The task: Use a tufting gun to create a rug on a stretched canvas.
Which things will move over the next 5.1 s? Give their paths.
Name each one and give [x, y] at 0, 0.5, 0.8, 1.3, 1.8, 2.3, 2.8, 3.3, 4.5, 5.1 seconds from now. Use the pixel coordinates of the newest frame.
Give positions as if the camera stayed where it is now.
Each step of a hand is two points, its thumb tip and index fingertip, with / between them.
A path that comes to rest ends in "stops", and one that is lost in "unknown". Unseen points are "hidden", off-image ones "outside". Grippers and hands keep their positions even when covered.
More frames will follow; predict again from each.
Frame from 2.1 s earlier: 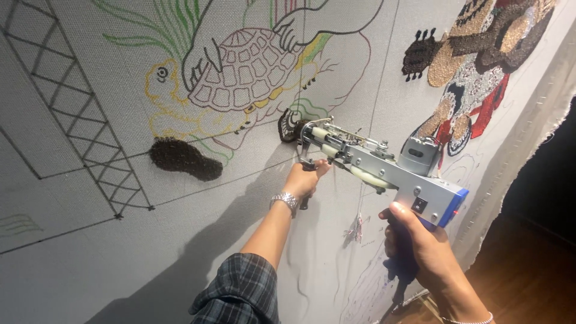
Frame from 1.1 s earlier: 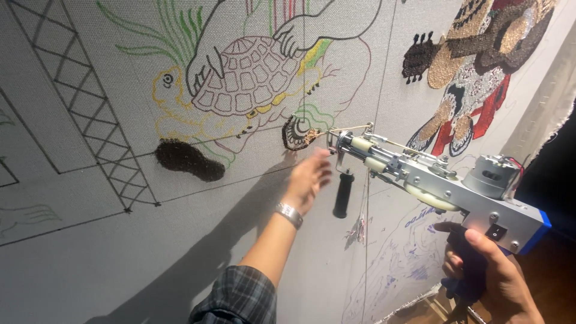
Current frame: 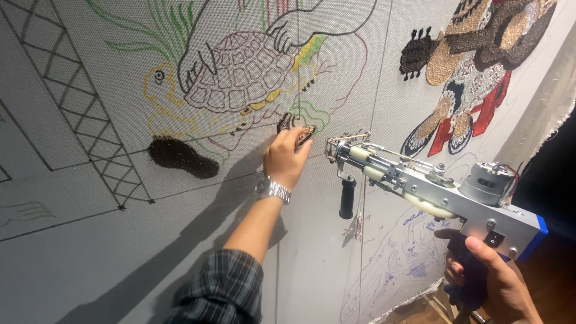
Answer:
silver and blue tufting gun: [441, 198] [435, 198] [432, 198] [431, 199] [430, 198] [423, 194] [408, 187] [415, 190] [412, 181] [409, 180]
beige yarn strand: [362, 234] [362, 234] [362, 234] [362, 234] [362, 234] [362, 234] [362, 234] [362, 234] [339, 236] [333, 237]
left hand: [310, 143]/[304, 137] [297, 126]/[296, 126] [297, 132]/[295, 139] [298, 132]/[295, 132] [303, 140]/[297, 138] [293, 136]/[291, 133] [292, 139]/[291, 138] [342, 196]/[335, 187] [346, 196]/[340, 198] [348, 194]/[343, 194]
right hand: [470, 241]/[456, 236] [463, 240]/[455, 236] [459, 240]/[448, 239] [459, 241]/[448, 240] [458, 239]/[445, 237] [450, 236]/[435, 236] [431, 224]/[415, 227] [440, 228]/[426, 228] [438, 218]/[416, 223] [433, 215]/[412, 221]

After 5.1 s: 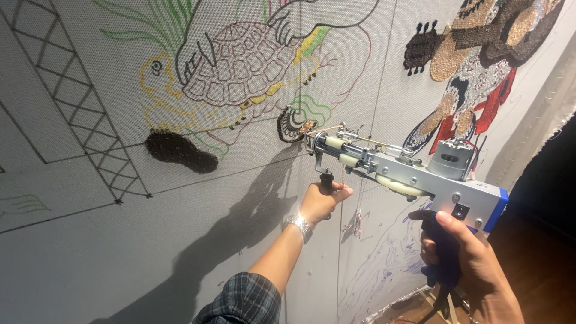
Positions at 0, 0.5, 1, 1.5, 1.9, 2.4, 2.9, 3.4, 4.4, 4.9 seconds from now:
silver and blue tufting gun: [415, 178] [400, 174] [383, 171] [381, 168] [383, 166] [388, 168] [436, 189] [460, 200] [356, 266] [321, 237]
beige yarn strand: [340, 234] [338, 229] [321, 217] [324, 211] [326, 208] [327, 208] [360, 237] [362, 281] outside outside
left hand: [351, 192]/[347, 191] [344, 185]/[340, 183] [333, 175]/[329, 175] [329, 169]/[328, 166] [329, 166]/[329, 164] [332, 167]/[331, 165] [360, 188]/[366, 186] [370, 199]/[373, 199] [289, 270]/[302, 275] [267, 272]/[280, 263]
right hand: [440, 214]/[418, 220] [418, 210]/[403, 214] [393, 204]/[387, 208] [392, 200]/[388, 211] [392, 197]/[388, 208] [400, 201]/[392, 211] [465, 232]/[438, 233] [494, 246]/[460, 243] [452, 307]/[399, 297] outside

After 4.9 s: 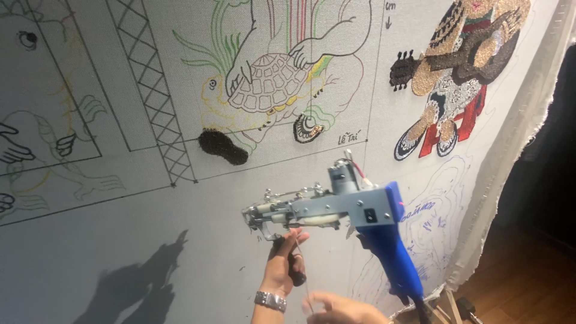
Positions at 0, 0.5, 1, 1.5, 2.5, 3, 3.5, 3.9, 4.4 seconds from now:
silver and blue tufting gun: [333, 209] [217, 213] [258, 226] [263, 232] [316, 242] [342, 251] [373, 250] [385, 241] [381, 235]
beige yarn strand: [305, 279] [257, 286] [266, 285] [277, 316] [274, 312] [286, 320] [325, 318] [351, 308] [357, 304]
left hand: [291, 235]/[299, 232] [187, 249]/[194, 242] [221, 254]/[229, 255] [227, 258]/[232, 261] [268, 264]/[277, 266] [288, 270]/[294, 274] [320, 272]/[323, 276] [340, 262]/[339, 259] [342, 260]/[342, 260]

